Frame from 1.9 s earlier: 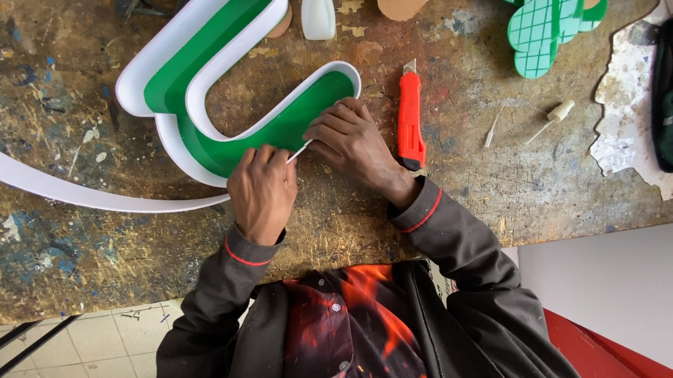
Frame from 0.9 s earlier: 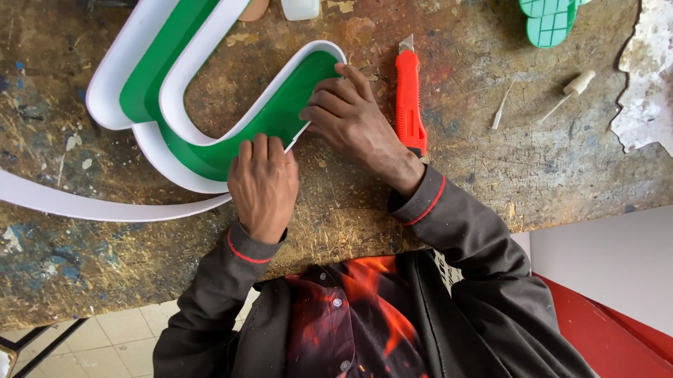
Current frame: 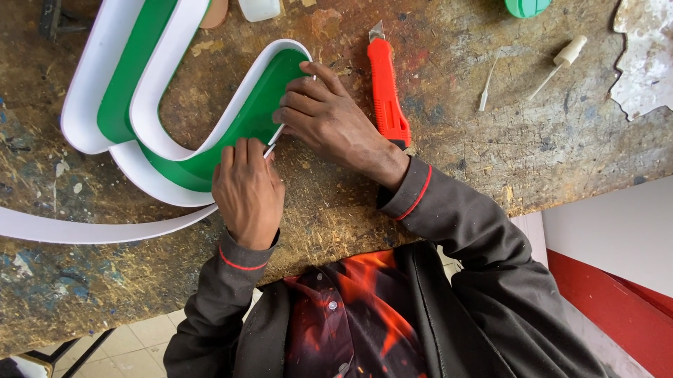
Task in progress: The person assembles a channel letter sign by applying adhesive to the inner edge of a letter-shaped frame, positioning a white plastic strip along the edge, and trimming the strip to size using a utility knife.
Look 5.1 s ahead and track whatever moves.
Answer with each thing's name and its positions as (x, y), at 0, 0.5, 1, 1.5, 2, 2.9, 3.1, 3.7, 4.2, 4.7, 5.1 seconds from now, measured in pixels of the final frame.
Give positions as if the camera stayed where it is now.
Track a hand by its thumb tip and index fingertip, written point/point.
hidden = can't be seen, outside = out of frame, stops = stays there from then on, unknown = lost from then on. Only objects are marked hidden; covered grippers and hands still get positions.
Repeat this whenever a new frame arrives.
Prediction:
long white plastic strip: (126, 232) (126, 232) (127, 231) (129, 228) (128, 230) (130, 231) (130, 234) (117, 239) (112, 240) stops
left hand: (269, 153)/(262, 161) (274, 148)/(263, 159) (274, 151)/(262, 154) (273, 154)/(260, 154) (275, 152)/(261, 152) (266, 152)/(261, 155) (269, 153)/(260, 155) (270, 152)/(261, 141) (277, 152)/(261, 141) (276, 151)/(261, 143) (275, 153)/(264, 147)
right hand: (276, 121)/(280, 118) (275, 124)/(273, 119) (274, 127)/(272, 117) (268, 146)/(267, 122) (266, 144)/(273, 129) (262, 148)/(266, 137) (262, 148)/(267, 140) (266, 148)/(265, 137) (275, 137)/(265, 137) (265, 152)/(265, 140) (265, 148)/(266, 140)

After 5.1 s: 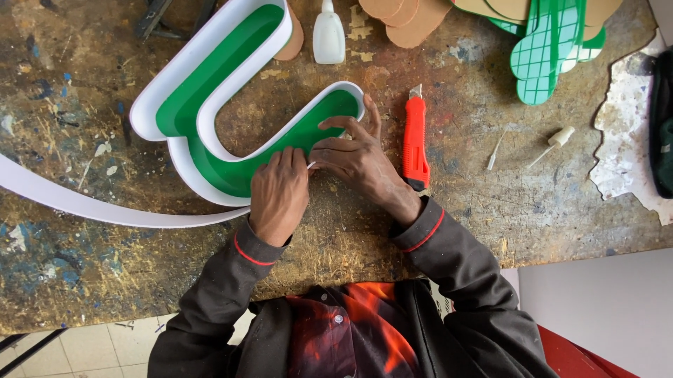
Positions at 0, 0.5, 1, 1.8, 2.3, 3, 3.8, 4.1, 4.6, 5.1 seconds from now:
long white plastic strip: (147, 219) (146, 219) (148, 216) (144, 216) (148, 215) (143, 217) (140, 217) (149, 215) (141, 215) (124, 211)
left hand: (308, 172)/(299, 165) (297, 180)/(292, 168) (293, 190)/(284, 185) (296, 181)/(286, 185) (295, 180)/(286, 186) (292, 181)/(284, 183) (292, 187)/(285, 189) (292, 185)/(282, 189) (290, 183)/(285, 185) (295, 184)/(288, 185)
right hand: (309, 164)/(311, 158) (311, 162)/(313, 157) (312, 163)/(313, 158) (311, 163)/(313, 157) (312, 163)/(312, 156) (311, 164)/(311, 156) (397, 136)/(402, 128) (329, 171)/(337, 163) (314, 156)/(316, 146) (315, 155)/(316, 149)

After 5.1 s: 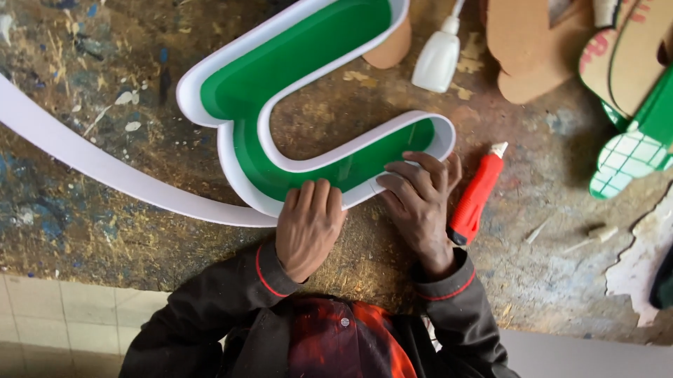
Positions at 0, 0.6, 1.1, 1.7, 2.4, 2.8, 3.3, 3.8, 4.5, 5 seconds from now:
long white plastic strip: (147, 190) (149, 192) (153, 193) (146, 191) (138, 189) (136, 187) (138, 188) (141, 190) (146, 190) (117, 184)
red utility knife: (476, 196) (476, 196) (476, 196) (450, 229) (364, 233) (364, 232) (365, 232) (363, 230) (362, 225) (408, 204)
right hand: (376, 186)/(380, 181) (369, 178)/(367, 177) (383, 187)/(395, 167) (451, 232)/(442, 214) (355, 244)/(360, 222) (357, 243)/(360, 220) (355, 241)/(361, 219) (356, 240)/(361, 219) (355, 238)/(363, 216) (382, 219)/(403, 202)

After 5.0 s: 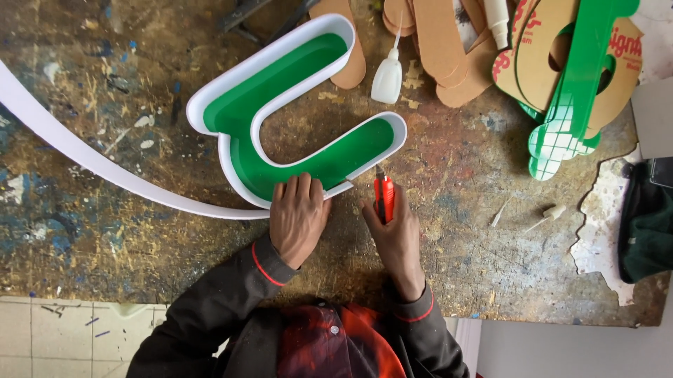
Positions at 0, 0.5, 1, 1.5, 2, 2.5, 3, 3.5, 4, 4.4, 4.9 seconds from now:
long white plastic strip: (137, 185) (126, 178) (154, 182) (184, 177) (232, 178) (352, 244) (265, 220) (289, 233) (328, 266) (257, 219) (229, 213)
red utility knife: (385, 197) (373, 205) (374, 213) (395, 233) (433, 249) (442, 241) (455, 244) (477, 249) (485, 257) (495, 255) (504, 264)
left hand: (329, 197)/(312, 192) (329, 206)/(316, 199) (340, 216)/(324, 180) (341, 238)/(351, 209) (314, 218)/(323, 212) (340, 252)/(349, 235) (335, 237)/(341, 226) (305, 238)/(290, 232) (345, 264)/(359, 255) (334, 216)/(356, 204) (326, 234)/(315, 224)
right hand: (363, 205)/(380, 193) (350, 204)/(360, 197) (348, 216)/(357, 206) (366, 233)/(371, 229) (406, 235)/(416, 245) (415, 221)/(417, 226) (424, 230)/(428, 228) (450, 232)/(452, 231) (464, 232)/(463, 235) (475, 231)/(473, 244) (499, 233)/(497, 236)

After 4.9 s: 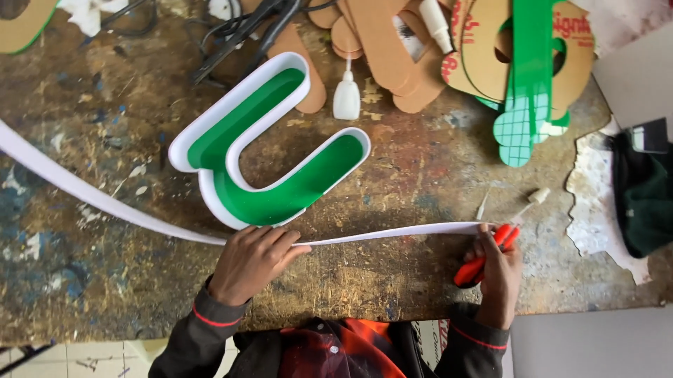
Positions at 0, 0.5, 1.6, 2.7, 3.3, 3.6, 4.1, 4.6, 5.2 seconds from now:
long white plastic strip: (216, 240) (196, 278) (299, 247) (284, 261) (292, 263) (291, 243) (303, 232) (302, 232) (288, 235)
red utility knife: (490, 255) (484, 260) (476, 260) (472, 242) (468, 240) (464, 238) (464, 230) (492, 215) (492, 215)
long green acrylic letter piece: (529, 63) (529, 63) (529, 63) (529, 63) (529, 63) (529, 63) (529, 63) (529, 63) (528, 102)
left hand: (306, 248)/(295, 240) (324, 266)/(290, 286) (298, 247)/(300, 229) (340, 247)/(344, 238) (325, 252)/(350, 231) (355, 247)/(370, 217) (418, 245)/(422, 204) (414, 232)/(421, 204) (412, 231)/(423, 201)
right hand: (483, 226)/(483, 230) (472, 235)/(475, 256) (460, 233)/(466, 252) (490, 217)/(470, 210) (461, 215)/(460, 217) (451, 209)/(454, 217) (445, 205)/(456, 214) (491, 192)/(509, 188) (505, 122)/(556, 98)

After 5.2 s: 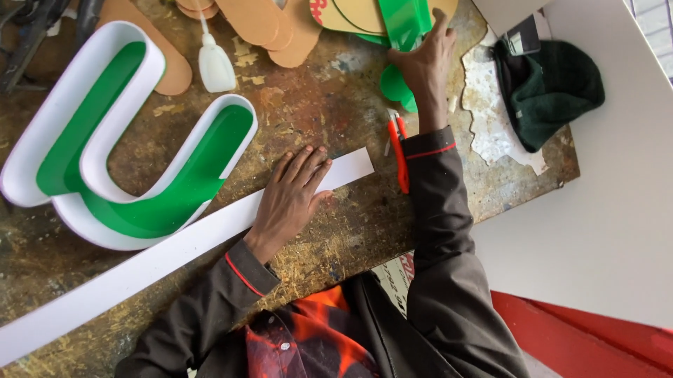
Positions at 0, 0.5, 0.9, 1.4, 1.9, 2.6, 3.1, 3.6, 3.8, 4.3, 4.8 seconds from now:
long white plastic strip: (195, 240) (208, 232) (208, 232) (206, 231) (230, 218) (244, 209) (257, 203) (261, 200) stops
long green acrylic letter piece: (405, 29) (413, 54) (406, 59) (394, 91) (341, 171) stops
left hand: (329, 193)/(330, 160) (333, 191)/(333, 159) (334, 191)/(333, 159) (322, 194)/(329, 162) (351, 202)/(338, 168) (360, 202)/(337, 165) (362, 199)/(346, 155) stops
right hand: (392, 56)/(430, 20) (402, 69)/(432, 42) (387, 72)/(422, 41) (385, 124)/(413, 88) (346, 243)/(362, 214) (339, 244)/(354, 226) (341, 240)/(353, 230) (343, 238)/(357, 229) (344, 238)/(356, 229) (347, 236)/(361, 229) (348, 238)/(362, 227)

